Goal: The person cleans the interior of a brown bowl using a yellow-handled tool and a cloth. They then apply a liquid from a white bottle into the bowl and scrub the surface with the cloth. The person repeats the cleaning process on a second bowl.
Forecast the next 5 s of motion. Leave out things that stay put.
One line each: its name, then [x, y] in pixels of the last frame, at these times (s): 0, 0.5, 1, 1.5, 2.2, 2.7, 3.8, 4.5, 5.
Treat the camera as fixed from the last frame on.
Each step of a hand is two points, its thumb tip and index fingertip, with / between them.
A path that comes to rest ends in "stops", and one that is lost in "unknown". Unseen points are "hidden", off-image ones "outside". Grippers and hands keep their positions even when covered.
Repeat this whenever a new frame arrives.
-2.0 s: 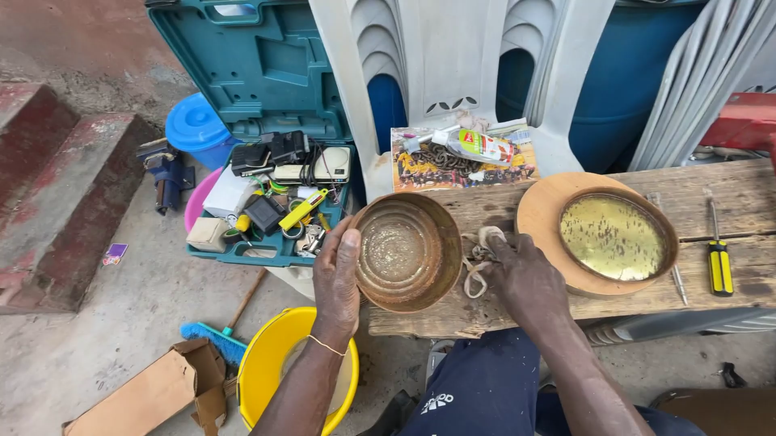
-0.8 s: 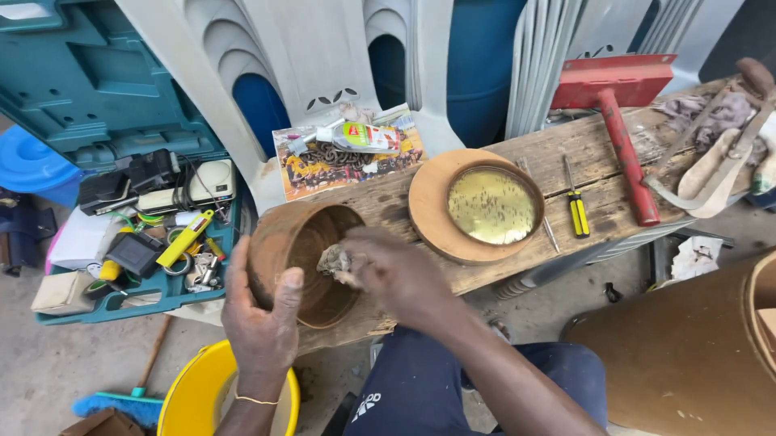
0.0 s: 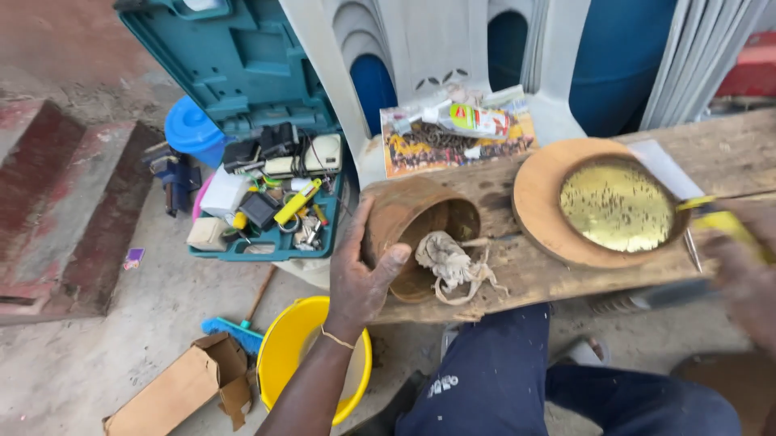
rusty brown metal bowl: [421, 236] [419, 227] [421, 226] [411, 230] [408, 228] [402, 222] [421, 232] [428, 228] [434, 226]
yellow and black screwdriver: [715, 216] [592, 244] [453, 276] [443, 204] [452, 226] [444, 213] [447, 231] [446, 234] [460, 222]
left hand: [401, 246]/[366, 195] [415, 231]/[367, 187] [403, 232]/[369, 186] [375, 227]/[363, 185] [357, 223]/[355, 185] [352, 214]/[357, 186] [366, 219]/[376, 188] [397, 222]/[377, 188] [403, 221]/[383, 186]
right hand: [696, 254]/[691, 228] [464, 247]/[463, 229] [462, 283]/[450, 275] [446, 203]/[428, 193] [468, 224]/[442, 210] [451, 226]/[442, 213] [445, 249]/[426, 223] [449, 266]/[429, 229] [465, 251]/[443, 219]

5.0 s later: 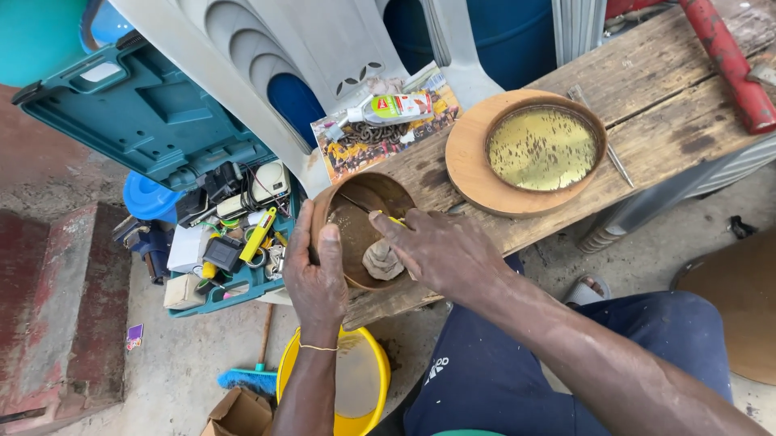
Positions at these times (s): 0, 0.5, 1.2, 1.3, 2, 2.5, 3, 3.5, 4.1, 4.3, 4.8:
rusty brown metal bowl: [366, 228] [362, 235] [378, 236] [376, 235] [346, 224] [365, 217] [361, 219] [342, 218] [330, 224] [289, 209] [321, 232]
frayed beige rag: [383, 258] [383, 258] [402, 270] [398, 264] [384, 252] [379, 254] [474, 215] [482, 202] [477, 205] [478, 203] [443, 231]
yellow and black screwdriver: [384, 218] [412, 255] [438, 266] [441, 252] [479, 240] [449, 248] [422, 256] stops
left hand: [330, 233]/[309, 204] [329, 233]/[307, 204] [365, 253]/[329, 209] [367, 257]/[330, 211] [344, 254]/[282, 212] [366, 264]/[303, 212] [358, 281]/[307, 228] [327, 276]/[311, 252] [317, 274]/[290, 245] [313, 273]/[255, 240] [294, 271]/[277, 244]
right hand: [400, 243]/[374, 219] [411, 257]/[412, 242] [437, 263]/[427, 248] [433, 263]/[425, 243] [469, 249]/[462, 227] [393, 253]/[388, 235] [492, 219]/[491, 196] [495, 211]/[491, 194] [497, 197]/[499, 181] [493, 198]/[496, 182] [466, 234]/[458, 213]

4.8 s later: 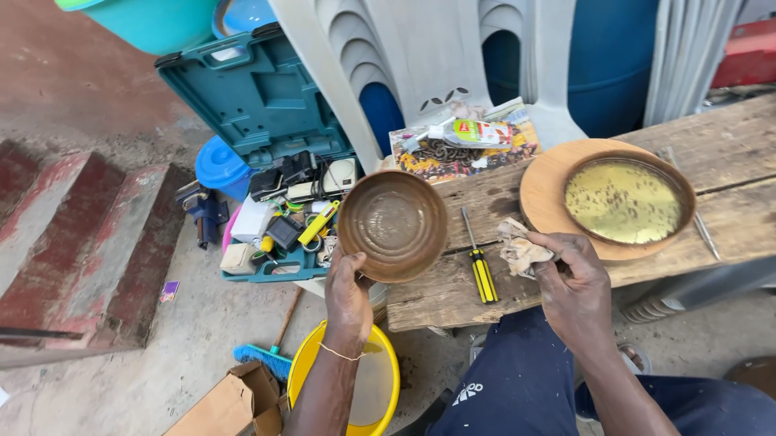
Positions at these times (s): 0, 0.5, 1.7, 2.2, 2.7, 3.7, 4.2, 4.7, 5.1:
rusty brown metal bowl: [393, 226] [418, 262] [414, 240] [428, 233] [418, 249] [428, 220] [397, 234] [399, 242] [442, 238]
frayed beige rag: [523, 248] [488, 252] [487, 234] [472, 228] [462, 223] [480, 210] [433, 274] [489, 291] [757, 214]
yellow and black screwdriver: [480, 266] [480, 266] [480, 266] [480, 266] [480, 266] [480, 266] [479, 257] [478, 248] [752, 160]
left hand: [363, 255]/[350, 228] [366, 247]/[366, 224] [442, 271]/[365, 222] [445, 264]/[390, 219] [402, 274]/[370, 224] [419, 268]/[371, 228] [411, 246]/[386, 206] [370, 231]/[350, 214] [411, 231]/[401, 219]
right hand: [538, 258]/[535, 236] [503, 267]/[502, 233] [482, 240]/[475, 222] [451, 205]/[451, 199] [456, 191]/[456, 188] [480, 178]/[479, 181] [394, 208]/[411, 212] [478, 266]/[504, 273] [730, 201]/outside

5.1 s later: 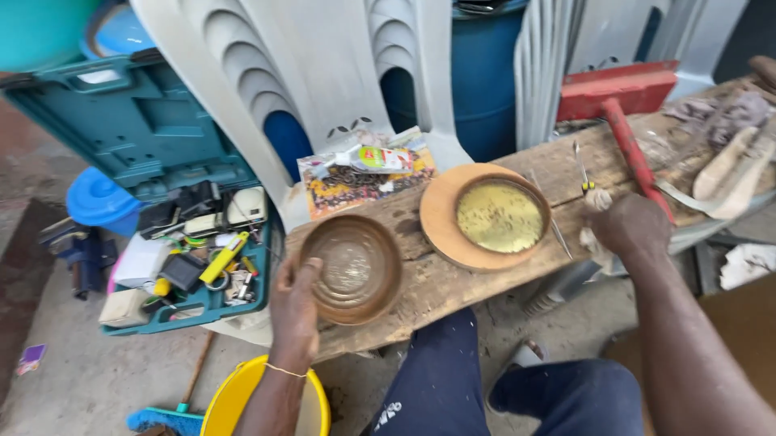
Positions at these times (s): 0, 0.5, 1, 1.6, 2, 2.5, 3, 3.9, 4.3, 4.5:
rusty brown metal bowl: [349, 269] [366, 264] [358, 269] [367, 262] [393, 268] [381, 259] [343, 255] [299, 233] [349, 258] [356, 259]
frayed beige rag: [595, 224] [481, 267] [367, 241] [372, 268] [396, 271] [428, 274] [480, 245] [434, 247] stops
yellow and black screwdriver: [587, 183] [581, 206] stops
left hand: [317, 265]/[307, 254] [317, 249]/[337, 256] [317, 253]/[322, 236] [337, 274]/[331, 234] [388, 308]/[372, 261] [367, 310]/[339, 259] [290, 269]/[283, 240] [308, 269]/[265, 248] [299, 267]/[306, 269] [306, 271]/[314, 279]
right hand: [577, 215]/[609, 217] [497, 244]/[498, 238] [354, 254]/[360, 248] [392, 273]/[390, 269] [373, 305]/[370, 303] [375, 300]/[374, 293] [500, 226]/[499, 214] [407, 185]/[413, 168] [392, 179]/[387, 157] [391, 162]/[396, 159]

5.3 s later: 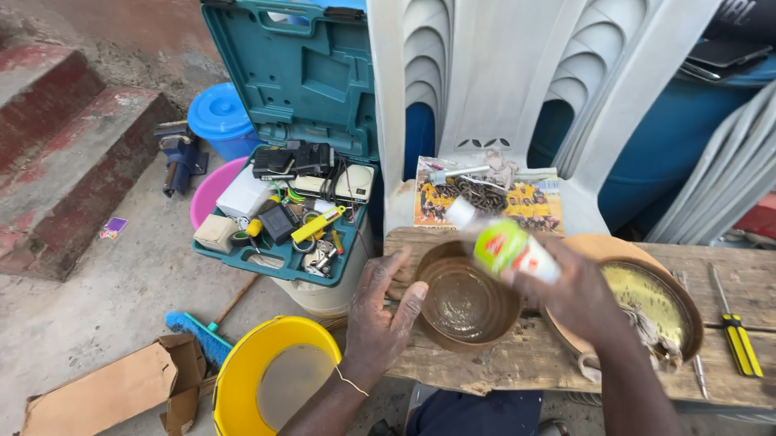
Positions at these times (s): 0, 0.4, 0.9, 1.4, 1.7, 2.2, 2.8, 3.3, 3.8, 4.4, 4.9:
rusty brown metal bowl: [467, 297] [467, 297] [467, 297] [467, 297] [467, 297] [466, 297] [467, 314] [467, 311] [467, 317] [466, 316] [447, 299]
clear bottle with white cap and colourful label: [507, 247] [514, 359] [507, 366] [491, 370] [485, 357] [572, 340] [581, 334] [579, 326] [572, 329] [593, 340] [571, 348]
left hand: [421, 289]/[410, 250] [469, 336]/[466, 298] [466, 335]/[469, 298] [451, 322]/[448, 302] [436, 306]/[425, 294] [438, 304]/[416, 294] [426, 294]/[413, 300] [425, 303]/[411, 300] [417, 295]/[417, 288] [414, 287]/[419, 283] [396, 276]/[402, 269]
right hand: [507, 275]/[524, 240] [518, 376]/[501, 356] [519, 377]/[496, 363] [496, 376]/[469, 374] [473, 409]/[514, 350] [569, 353]/[617, 333] [575, 339]/[622, 326] [574, 330]/[621, 312] [570, 338]/[623, 323] [609, 361]/[645, 343] [606, 381]/[575, 344]

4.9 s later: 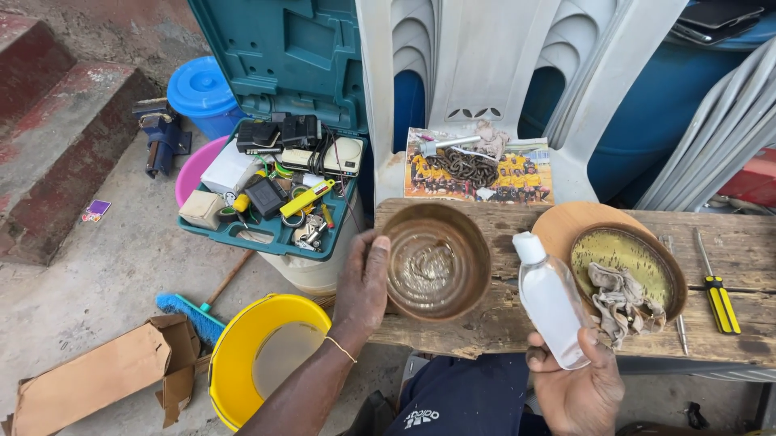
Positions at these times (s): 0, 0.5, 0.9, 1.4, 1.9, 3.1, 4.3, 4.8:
rusty brown metal bowl: [433, 262] [414, 245] [437, 276] [443, 278] [443, 282] [441, 282] [448, 283] [452, 276]
clear bottle with white cap and colourful label: [553, 304] [543, 323] [561, 159] [521, 162] stops
small pinkish-white cloth: [491, 139] [491, 139] [491, 139] [491, 139] [491, 139] [452, 270] hidden [433, 261]
left hand: [381, 241]/[387, 235] [357, 230]/[368, 224] [389, 244]/[389, 229] [396, 249]/[397, 230] [405, 251]/[403, 233] [404, 249]/[407, 242] [399, 245]/[409, 230] [401, 243]/[411, 228]
right hand: [586, 333]/[557, 301] [577, 344]/[569, 315] [542, 180]/[565, 157] [620, 200]/[617, 189] [558, 172]/[554, 176] [467, 277]/[455, 269] [434, 275]/[434, 283] [413, 298]/[417, 303]

